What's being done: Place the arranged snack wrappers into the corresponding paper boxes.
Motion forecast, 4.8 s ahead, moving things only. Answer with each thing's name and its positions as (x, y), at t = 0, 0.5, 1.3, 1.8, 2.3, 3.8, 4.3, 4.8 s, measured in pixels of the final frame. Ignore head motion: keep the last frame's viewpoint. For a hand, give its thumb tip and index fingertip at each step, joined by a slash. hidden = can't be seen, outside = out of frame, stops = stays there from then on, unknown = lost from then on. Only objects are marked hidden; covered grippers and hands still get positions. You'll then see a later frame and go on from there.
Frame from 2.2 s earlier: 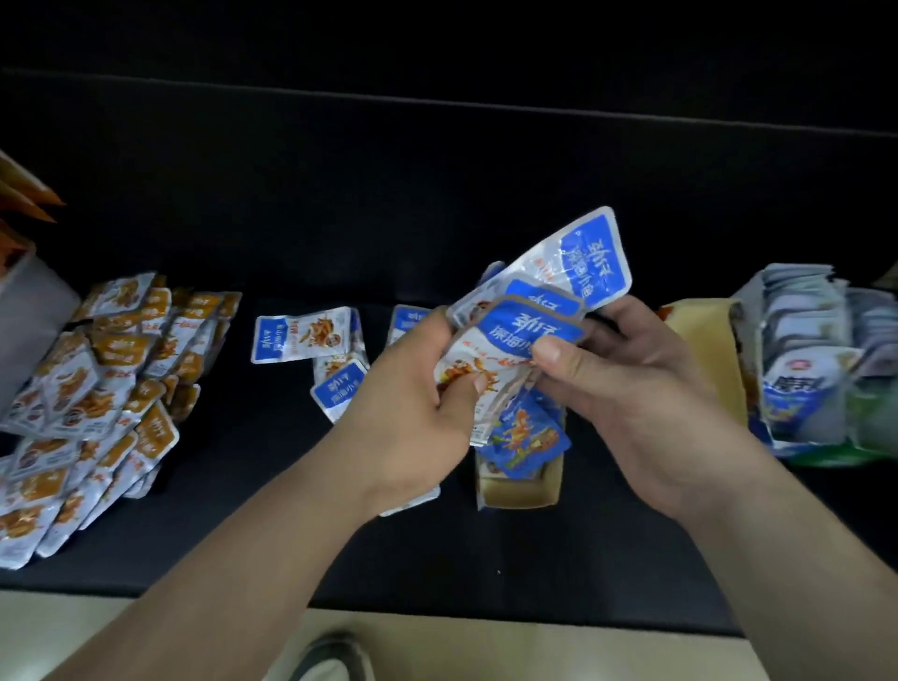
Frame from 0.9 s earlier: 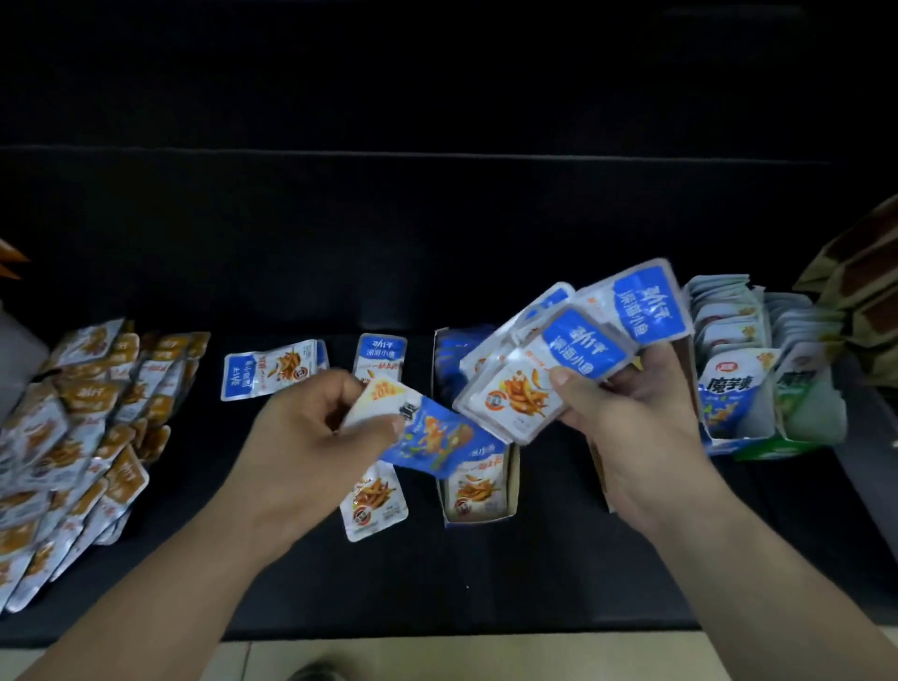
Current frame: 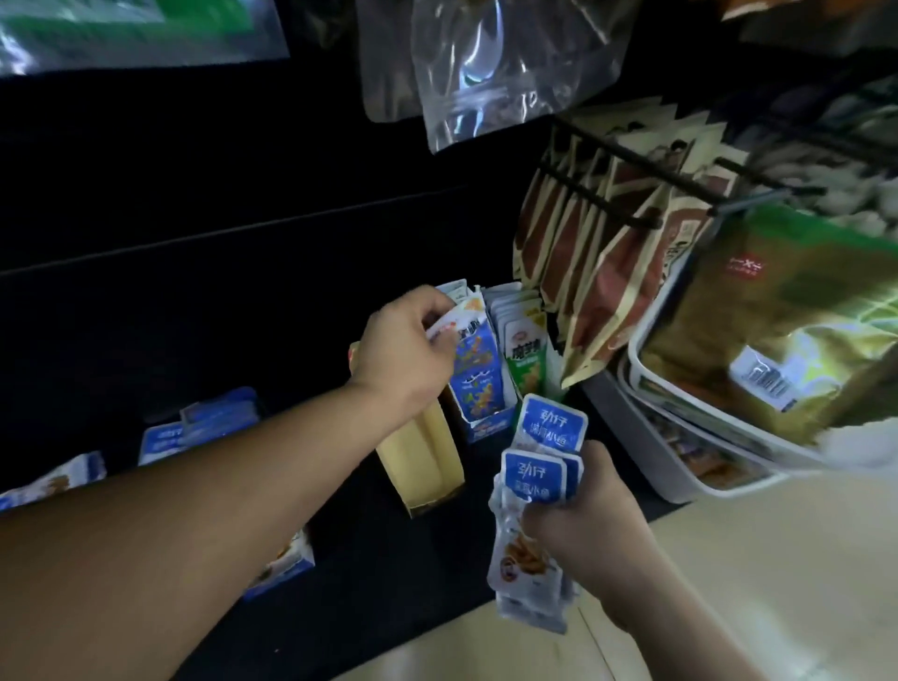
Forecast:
blue konjac snack packet: (471, 358) (472, 367) (473, 379) stops
bunch of blue-and-white snack packets: (535, 508) (456, 485) (215, 488) (231, 507) (216, 522) (246, 523) (265, 502) (265, 502)
bunch of blue-and-white snack packets: (98, 470) (98, 470) (98, 470) (98, 470) (98, 470) (98, 470) (98, 470) (65, 530)
left hand: (449, 333)/(454, 327) (393, 373)/(394, 378) (203, 542)/(203, 483) (213, 558)/(201, 489) (230, 561)/(166, 472) (232, 571)/(215, 500) (202, 570)/(185, 519) (71, 528)/(40, 481)
right hand: (520, 497)/(544, 462) (454, 494)/(466, 434) (225, 525)/(211, 451) (250, 555)/(240, 488) (260, 565)/(229, 458) (264, 552)/(291, 474) (272, 536)/(290, 440) (80, 647)/(81, 583)

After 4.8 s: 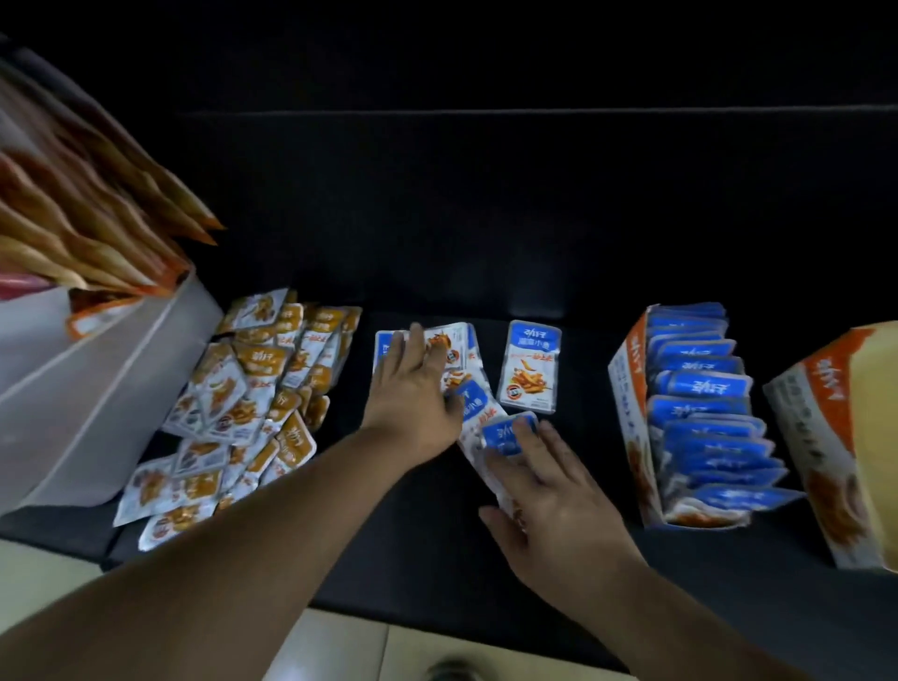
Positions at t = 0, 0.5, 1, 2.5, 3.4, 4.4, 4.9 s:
bunch of blue-and-white snack packets: (474, 393) (479, 441) (492, 448) (625, 363) (762, 398) (729, 429) (732, 439)
left hand: (458, 389)/(437, 334) (464, 460)/(466, 446) (439, 445)/(415, 413) (653, 350)/(651, 311) (771, 415)/(789, 361) (701, 458)/(707, 426) (705, 463)/(706, 444)
right hand: (485, 511)/(483, 450) (509, 529)/(521, 493) (541, 481)/(549, 438) (652, 365)/(608, 294) (796, 487)/(804, 421) (782, 426)/(772, 409) (784, 439)/(808, 380)

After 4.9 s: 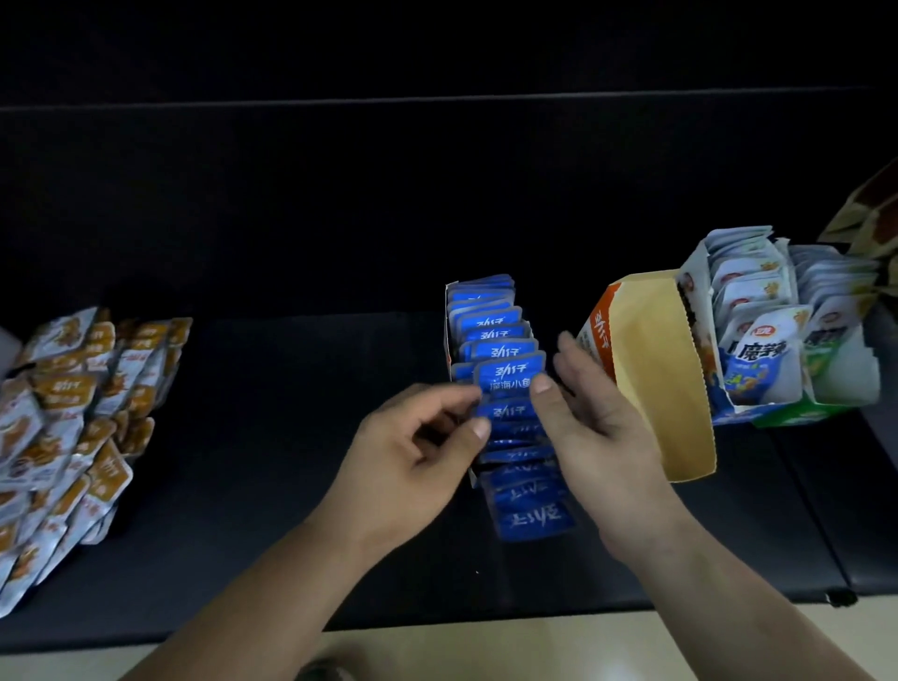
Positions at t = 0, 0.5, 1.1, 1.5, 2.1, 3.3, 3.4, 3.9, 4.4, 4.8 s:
bunch of blue-and-white snack packets: (523, 489) (523, 489) (523, 489) (523, 489) (542, 445) (567, 432) stops
bunch of blue-and-white snack packets: (505, 393) (509, 408) (508, 405) (505, 404) (512, 387) (547, 359) stops
paper display box of blue packets: (494, 382) (494, 382) (494, 382) (494, 382) (502, 377) (530, 351) stops
orange-and-white paper box with tan interior: (654, 374) (654, 374) (654, 374) (654, 374) (654, 374) (651, 525) (655, 529) (318, 566) (285, 413) (290, 370)
left hand: (476, 419)/(483, 401) (456, 425)/(458, 399) (484, 422)/(480, 379) (483, 404)/(460, 353) (523, 492)/(508, 399) (656, 607)/(614, 588) (620, 594)/(608, 602) (205, 637)/(194, 664) (193, 502)/(205, 490) (9, 525)/outside
right hand: (536, 386)/(554, 333) (566, 379)/(570, 350) (533, 428)/(555, 357) (539, 400)/(544, 341) (544, 496)/(537, 429) (716, 618)/(719, 596) (756, 595)/(784, 581) (309, 627)/(321, 569) (163, 494)/(185, 428) (192, 399)/(195, 342)

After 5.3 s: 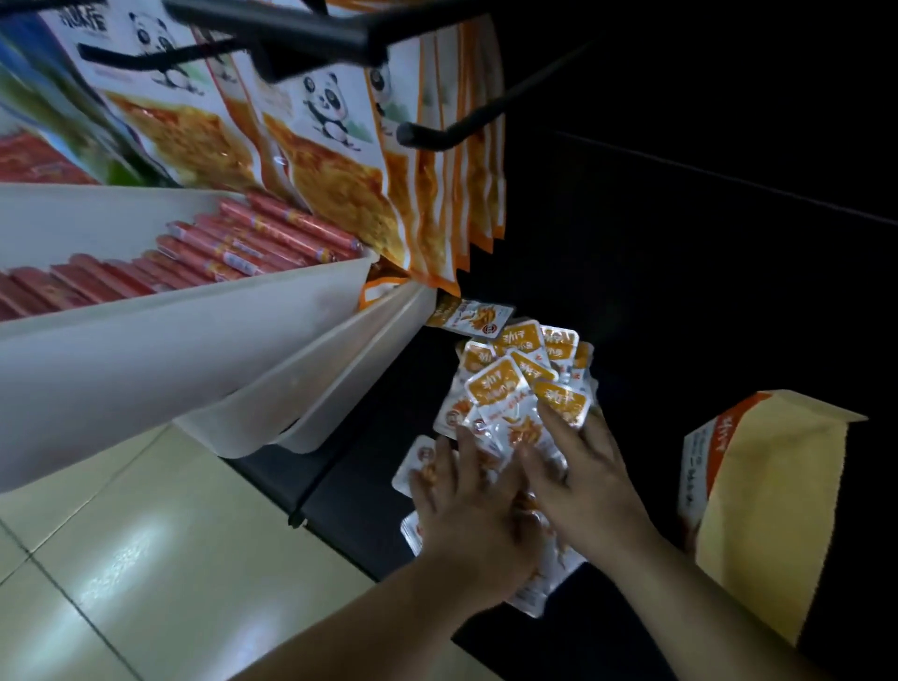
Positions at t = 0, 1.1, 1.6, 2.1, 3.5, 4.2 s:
bunch of orange-and-white snack packets: (516, 400) (556, 416) (566, 410) (650, 458) (770, 494) (889, 468)
left hand: (537, 508)/(523, 434) (525, 409)/(483, 398) (503, 389)/(490, 377) (682, 478)/(641, 449) (856, 537)/(835, 465) (850, 516)/outside
right hand: (521, 446)/(534, 395) (622, 428)/(614, 427) (648, 453)/(683, 418) (816, 450)/(857, 439) (854, 539)/(851, 479) (874, 499)/outside

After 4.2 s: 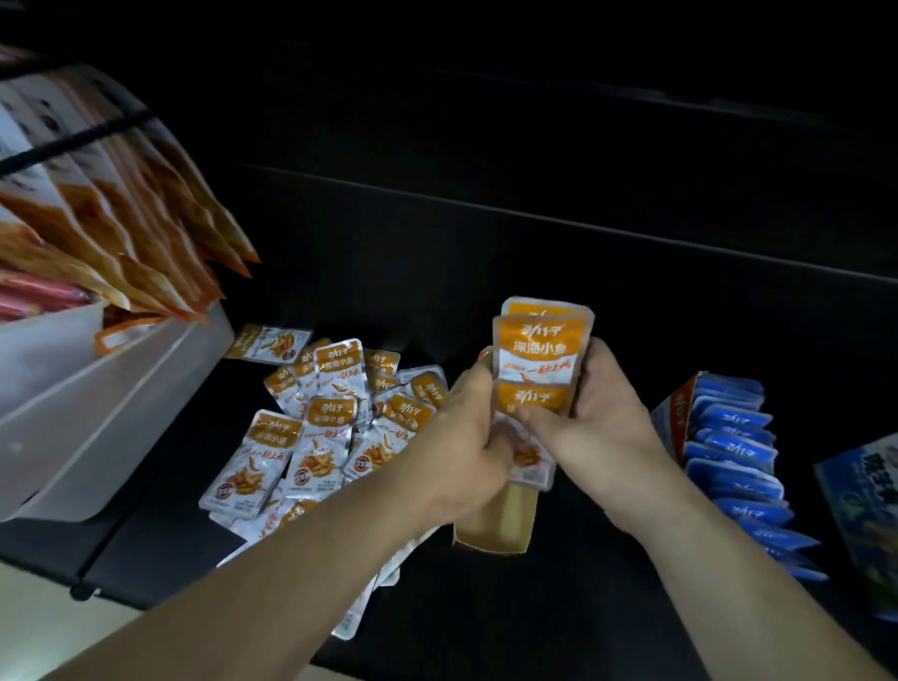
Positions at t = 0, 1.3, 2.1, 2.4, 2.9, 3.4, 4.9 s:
bunch of orange-and-white snack packets: (536, 386) (517, 427) (527, 413) stops
bunch of orange-and-white snack packets: (309, 449) (309, 449) (309, 449) (309, 449) (309, 449) (314, 455) (342, 428)
left hand: (510, 429)/(534, 365) (482, 403)/(481, 381) (401, 489)/(409, 460) (313, 567)/(278, 483) (288, 501)/(265, 511) (311, 496)/(265, 448) (307, 418)/(315, 397)
right hand: (510, 412)/(530, 347) (510, 434)/(539, 375) (451, 447)/(446, 410) (371, 510)/(377, 471) (308, 594)/(355, 490) (360, 544)/(371, 522) (356, 416)/(366, 396)

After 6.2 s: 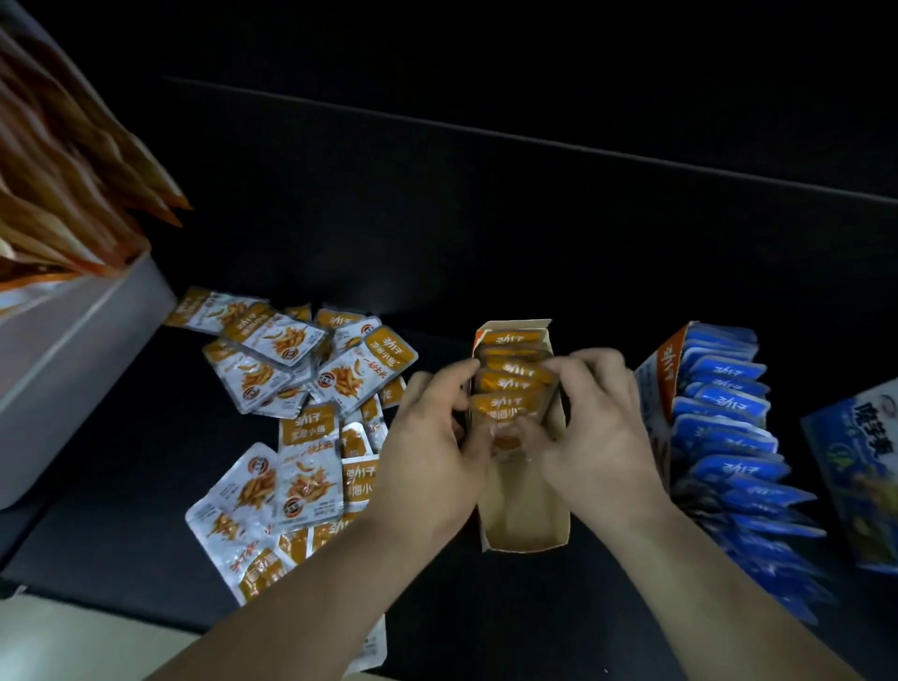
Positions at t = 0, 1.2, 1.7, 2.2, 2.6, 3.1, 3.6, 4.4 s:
bunch of orange-and-white snack packets: (508, 407) (507, 418) (481, 431) stops
bunch of orange-and-white snack packets: (292, 513) (292, 513) (316, 519) (308, 510) (301, 510) (318, 509) (329, 511) (354, 485)
left hand: (490, 419)/(482, 360) (475, 448)/(474, 389) (316, 556)/(322, 498) (249, 568)/(229, 512) (247, 543)/(212, 462) (235, 567)/(224, 546) (235, 565)/(251, 483) (311, 481)/(298, 496)
right hand: (517, 425)/(538, 369) (515, 445)/(569, 404) (318, 579)/(322, 521) (305, 564)/(353, 427) (317, 540)/(302, 420) (330, 558)/(329, 492) (359, 519)/(378, 434) (372, 492)/(435, 416)

